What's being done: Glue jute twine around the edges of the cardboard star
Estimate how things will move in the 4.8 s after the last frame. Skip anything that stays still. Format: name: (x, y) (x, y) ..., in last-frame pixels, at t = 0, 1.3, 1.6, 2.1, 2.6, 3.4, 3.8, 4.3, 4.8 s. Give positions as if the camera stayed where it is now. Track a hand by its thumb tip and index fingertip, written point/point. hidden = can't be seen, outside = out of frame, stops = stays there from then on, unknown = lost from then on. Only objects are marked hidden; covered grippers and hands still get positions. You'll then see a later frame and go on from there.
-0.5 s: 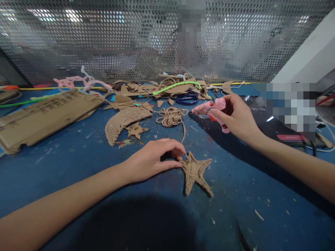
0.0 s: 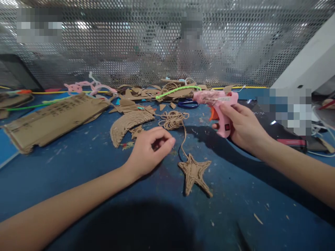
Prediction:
pink hot glue gun: (219, 105) (216, 106) (212, 111) stops
jute twine: (174, 121) (174, 121) (174, 121) (174, 121) (178, 128) stops
left hand: (178, 143)/(175, 147) (193, 136)/(183, 133) (184, 177)/(172, 157) (180, 190)/(178, 168) (184, 197)/(185, 174) (187, 200)/(190, 173) (188, 197)/(191, 174) (188, 196)/(189, 174) (195, 203)/(185, 169)
right hand: (217, 105)/(215, 109) (217, 105)/(223, 105) (219, 115)/(224, 111) (197, 153)/(188, 157) (197, 164)/(201, 168) (195, 162)/(197, 164) (194, 160)/(195, 162) (205, 151)/(193, 154) (199, 164)/(199, 167)

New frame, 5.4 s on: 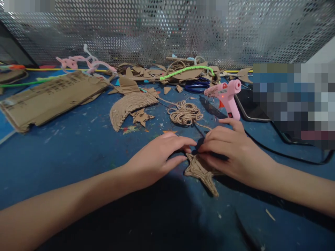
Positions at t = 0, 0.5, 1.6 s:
left hand: (186, 156)/(196, 147) (184, 159)/(186, 162) (189, 163)/(197, 164)
right hand: (204, 153)/(200, 156) (199, 161)/(199, 167) (209, 153)/(207, 160)

